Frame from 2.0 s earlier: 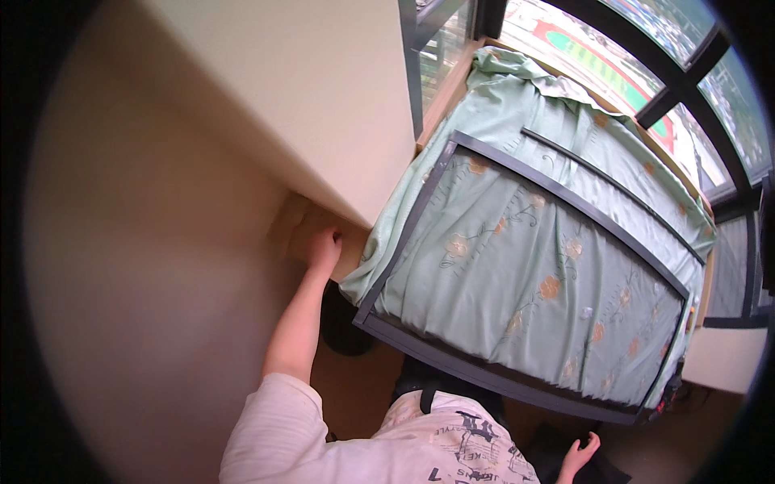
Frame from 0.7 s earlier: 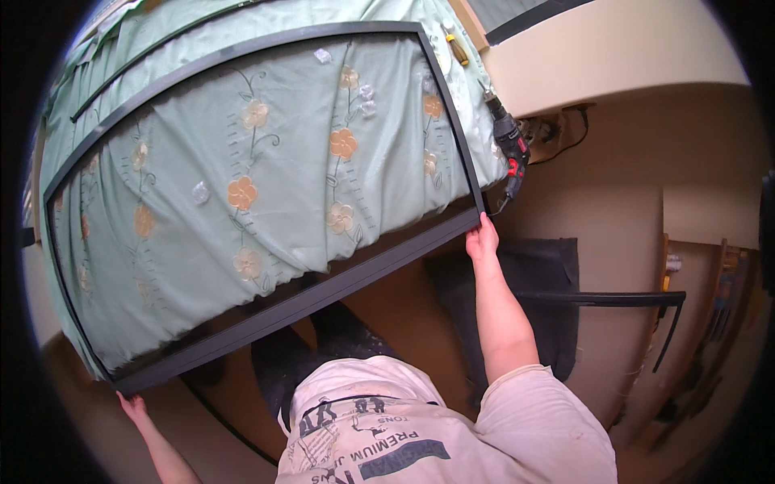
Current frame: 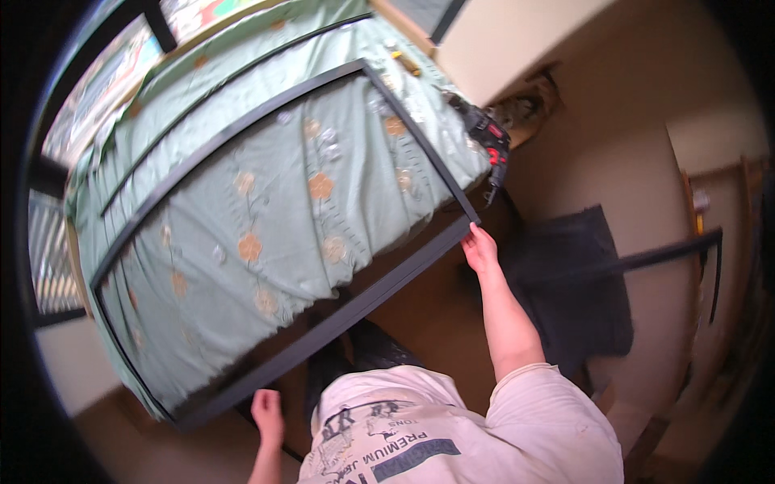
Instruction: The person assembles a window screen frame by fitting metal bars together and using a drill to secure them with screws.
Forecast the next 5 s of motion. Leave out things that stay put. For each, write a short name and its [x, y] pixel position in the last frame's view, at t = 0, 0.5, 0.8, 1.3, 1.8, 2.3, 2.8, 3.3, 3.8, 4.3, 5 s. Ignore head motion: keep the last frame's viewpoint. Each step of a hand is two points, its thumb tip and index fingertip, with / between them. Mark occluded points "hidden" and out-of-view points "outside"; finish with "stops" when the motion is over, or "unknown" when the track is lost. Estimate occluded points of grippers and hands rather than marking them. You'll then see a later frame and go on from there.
dark gray window screen frame: [206, 146] [281, 105] [320, 93] [330, 92] [329, 95] [219, 144] [132, 239] [111, 289] [107, 299] [111, 275] [179, 178]
long dark metal bar with latch plate: [339, 327] [395, 285] [429, 262] [430, 258] [434, 262] [361, 314] [259, 390] [219, 418] [220, 426] [241, 398] [320, 348]
left hand: [272, 393]/[273, 398] [448, 232]/[457, 215] [463, 225]/[460, 221] [468, 221]/[457, 220] [469, 222]/[464, 216] [313, 349]/[307, 352] [218, 439]/[221, 431] [188, 420]/[194, 414] [193, 430]/[195, 422] [195, 423]/[202, 420] [179, 430]/[185, 424]
right hand: [473, 224]/[470, 223] [466, 229]/[460, 228] [461, 232]/[455, 234] [453, 238]/[447, 239] [456, 237]/[451, 235] [448, 270]/[443, 270] [268, 371]/[272, 368] [178, 424]/[178, 417] [181, 424]/[181, 416] [206, 429]/[196, 424] [487, 217]/[486, 213]

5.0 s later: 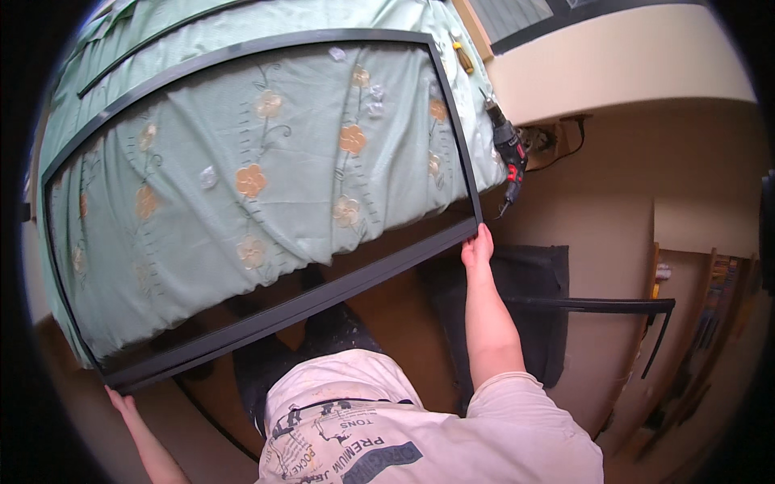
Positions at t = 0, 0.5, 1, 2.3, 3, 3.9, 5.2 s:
dark gray window screen frame: [206, 60] [230, 58] [280, 46] [454, 91] [236, 58] [201, 73] [155, 97]
long dark metal bar with latch plate: [297, 316] [310, 313] [343, 292] [493, 244] [300, 342] [279, 324] [253, 348]
left hand: [102, 380]/[109, 373] [97, 383]/[104, 374] [425, 236]/[439, 223] [468, 242]/[463, 232] [103, 404]/[106, 404] [110, 390]/[109, 386] [128, 406]/[131, 400]
right hand: [482, 223]/[480, 219] [480, 224]/[478, 217] [476, 234]/[470, 232] [465, 243]/[460, 243] [487, 242]/[484, 238] [492, 221]/[489, 215] [455, 215]/[458, 213]

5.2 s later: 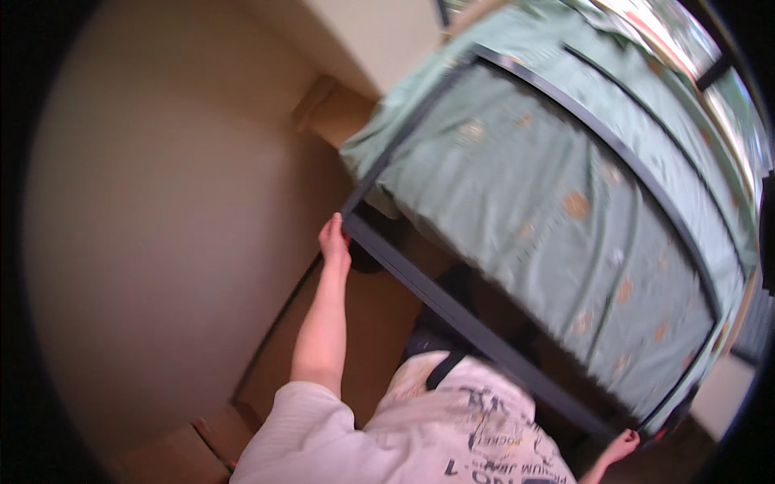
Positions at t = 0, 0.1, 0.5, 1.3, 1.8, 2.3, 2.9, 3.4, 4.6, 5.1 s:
dark gray window screen frame: [636, 163] [616, 144] [387, 120] [385, 131] [658, 198] [665, 198] [667, 201] hidden hidden hidden
long dark metal bar with latch plate: [478, 344] [476, 340] [372, 253] [384, 260] [484, 348] [514, 378] [512, 378] [686, 402] hidden hidden
left hand: [332, 215]/[338, 216] [341, 217]/[350, 220] [372, 231]/[374, 234] [383, 251]/[382, 244] [396, 266]/[401, 265] [498, 357]/[499, 356] [484, 346]/[483, 344] [608, 387]/[626, 381] unknown
right hand: [620, 424]/[620, 425] [588, 368]/[591, 360] [364, 226]/[379, 217] [374, 213]/[361, 201] [561, 397]/[564, 399] [533, 386]/[530, 377] [521, 380]/[524, 372] [687, 423]/[677, 400] unknown

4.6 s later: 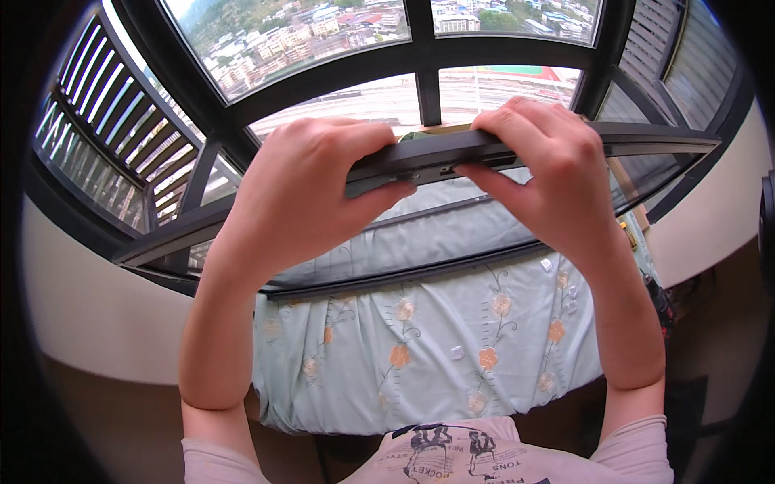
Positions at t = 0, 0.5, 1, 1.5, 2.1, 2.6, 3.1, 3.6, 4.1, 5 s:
dark gray window screen frame: [418, 271] [420, 272] [420, 270] [463, 264] [469, 259] [490, 256] [509, 273] [462, 273] [462, 262] [573, 279]
long dark metal bar with latch plate: [436, 148] [420, 152] [467, 135] [498, 123] [514, 116] [532, 159] [550, 453] [528, 449] [532, 431] [596, 415]
left hand: [390, 187]/[378, 162] [388, 190]/[371, 160] [386, 189]/[378, 158] [386, 178]/[354, 157] [371, 153]/[342, 151] [385, 215]/[365, 201] [456, 478]/[421, 476] [447, 474]/[441, 474] [510, 445]/[504, 441] [622, 380]/[617, 384]
right hand: [479, 167]/[493, 133] [466, 168]/[489, 128] [519, 200]/[526, 182] [489, 208]/[501, 203] [462, 259]/[465, 259] [531, 278]/[534, 264] [732, 327]/[719, 311] [656, 367]/[654, 361] [629, 385]/[626, 381] [620, 395]/[616, 395]

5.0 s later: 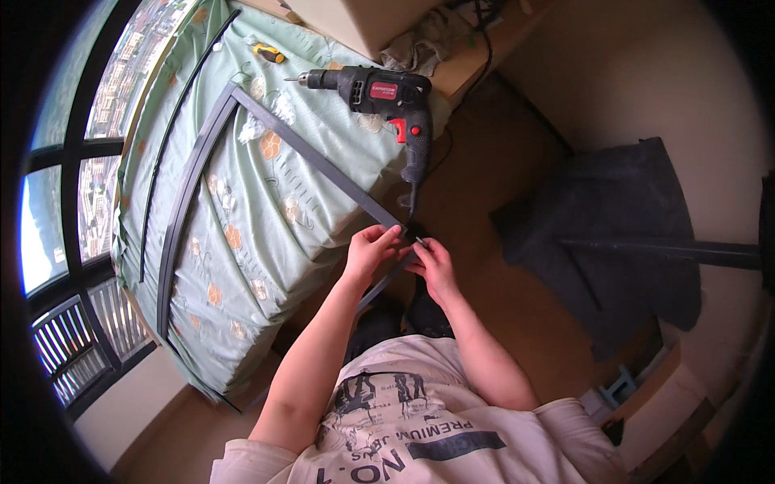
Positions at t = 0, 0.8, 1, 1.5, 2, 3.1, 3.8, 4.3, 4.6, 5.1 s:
dark gray window screen frame: [184, 200] [181, 226] [167, 261] [166, 272] [163, 267] [166, 276] [174, 223] stops
long dark metal bar with latch plate: [369, 296] [292, 361] [279, 369] [266, 383] [271, 371] [251, 404] [263, 431] [271, 444] [298, 448] outside
left hand: [395, 227]/[398, 234] [259, 422]/[261, 420] [246, 406]/[247, 401] [245, 405]/[246, 402] [246, 403]/[248, 400] [245, 407]/[246, 403] [252, 446]/[254, 445] outside outside outside
right hand: [417, 246]/[413, 246] [300, 350]/[296, 345] [291, 352]/[288, 348] [280, 365]/[278, 362] [274, 360]/[274, 358] [240, 406]/[240, 398] [261, 417]/[264, 410] [312, 417]/[300, 404] [331, 416]/[321, 411] [320, 466]/[312, 470]

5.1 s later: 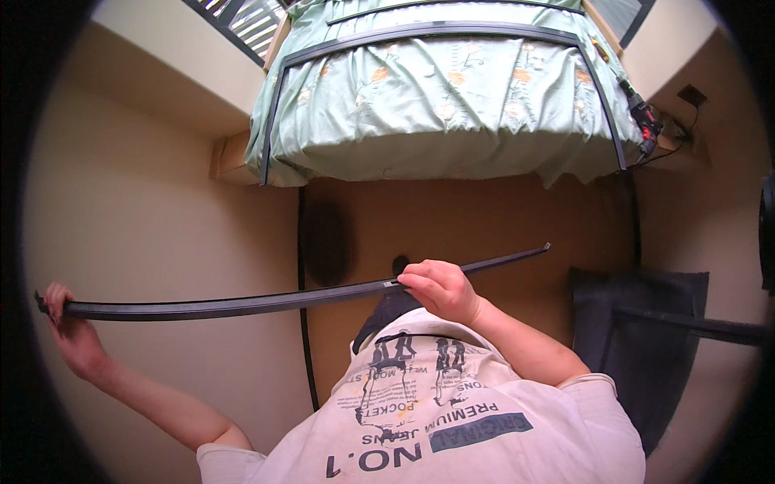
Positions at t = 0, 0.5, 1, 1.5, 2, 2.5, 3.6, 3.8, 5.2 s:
long dark metal bar with latch plate: [381, 287] [411, 294] [419, 310] [531, 288] [546, 286] [393, 232] [379, 235] [379, 236] [488, 257]
left hand: [48, 302]/[52, 312] [54, 289]/[63, 304] [67, 301]/[74, 313] [242, 259]/[245, 251] [307, 257]/[303, 243] [242, 236]/[241, 224] [233, 236]/[221, 223] [234, 235]/[222, 223] [261, 230]/[264, 218]
right hand: [411, 286]/[404, 279] [444, 301]/[432, 290] [464, 306]/[461, 305] [562, 283]/[552, 290] [561, 286]/[547, 275] [603, 237]/[601, 198] [655, 240]/[648, 212] [650, 242]/[643, 213] [572, 234]/[576, 240]

